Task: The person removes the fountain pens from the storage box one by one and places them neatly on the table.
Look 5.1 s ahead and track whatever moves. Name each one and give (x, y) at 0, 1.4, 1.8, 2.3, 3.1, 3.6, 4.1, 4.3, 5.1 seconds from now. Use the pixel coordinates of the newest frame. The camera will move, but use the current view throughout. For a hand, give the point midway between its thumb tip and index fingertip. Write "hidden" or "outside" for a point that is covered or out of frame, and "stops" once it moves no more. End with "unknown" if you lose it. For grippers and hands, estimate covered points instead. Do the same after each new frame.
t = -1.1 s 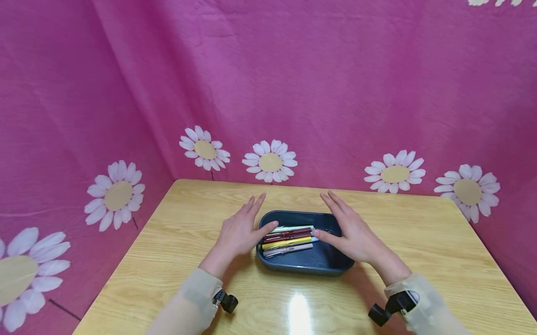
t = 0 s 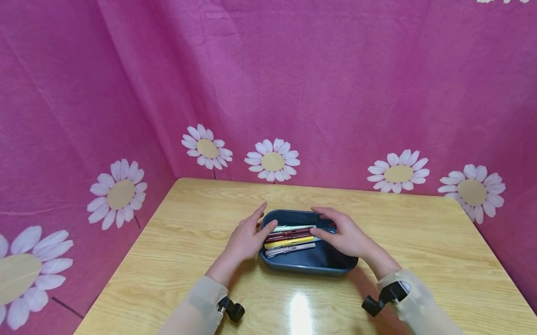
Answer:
right hand: (313, 218) (305, 222) (303, 226) (300, 231) (302, 232) (301, 232) (298, 232) (296, 233) (300, 230)

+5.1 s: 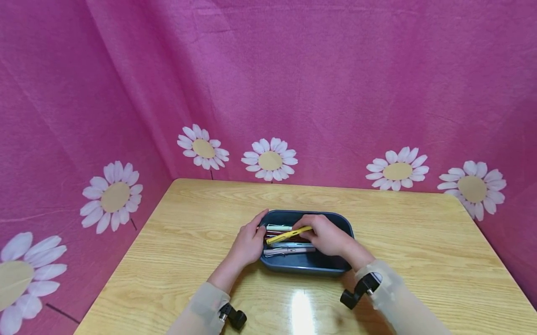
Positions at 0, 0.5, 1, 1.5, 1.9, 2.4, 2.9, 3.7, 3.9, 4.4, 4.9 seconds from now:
yellow fountain pen: (289, 234) (300, 229) (311, 225) (330, 223) (355, 219) (379, 217) (389, 220) (388, 231) stops
right hand: (298, 230) (308, 226) (317, 224) (333, 222) (352, 218) (373, 216) (384, 220) (386, 227) (386, 227) (385, 228) (380, 219)

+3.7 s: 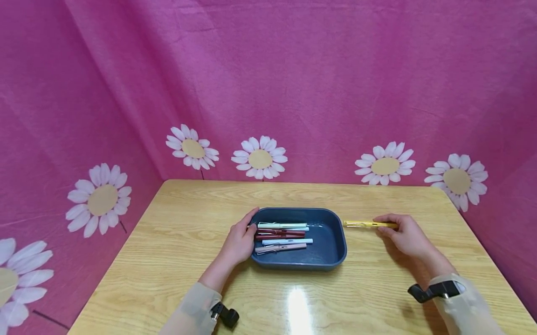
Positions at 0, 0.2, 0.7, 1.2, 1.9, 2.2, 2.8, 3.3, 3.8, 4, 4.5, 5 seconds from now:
right hand: (375, 221) (375, 222) (374, 223) (369, 214) (340, 209) (327, 209) (308, 212) (296, 216) (290, 220) (287, 223) (284, 229) (285, 229)

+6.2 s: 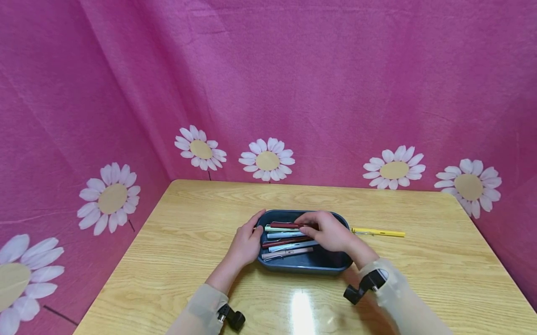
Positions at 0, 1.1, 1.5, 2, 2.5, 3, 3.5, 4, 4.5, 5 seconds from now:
dark red fountain pen: (295, 225) (325, 222) (336, 222) (351, 225) (368, 229) (383, 233) (386, 239) stops
right hand: (299, 225) (327, 222) (337, 223) (350, 226) (366, 229) (378, 232) (384, 238) stops

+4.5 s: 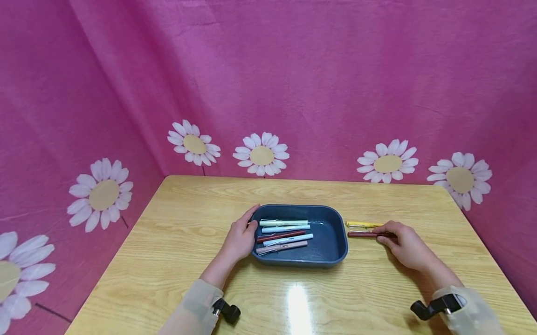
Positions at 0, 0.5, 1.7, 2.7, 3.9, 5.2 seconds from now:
right hand: (375, 232) (373, 231) (372, 226) (336, 221) (306, 216) (290, 220)

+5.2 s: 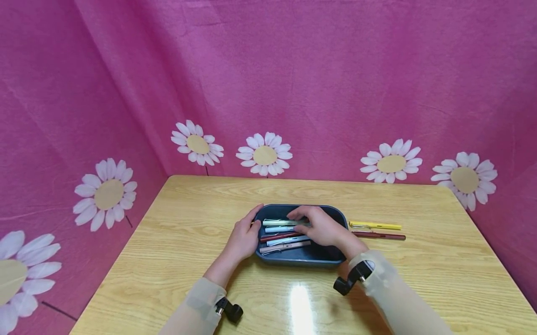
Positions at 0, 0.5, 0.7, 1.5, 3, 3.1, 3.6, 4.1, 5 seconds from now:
pale green fountain pen: (285, 222) (285, 223) (285, 223) (284, 225) (289, 224) (290, 224) (301, 228) (323, 228) (366, 227)
right hand: (293, 220) (292, 223) (291, 224) (291, 220) (296, 222) (297, 222) (309, 226) (330, 226) (369, 227)

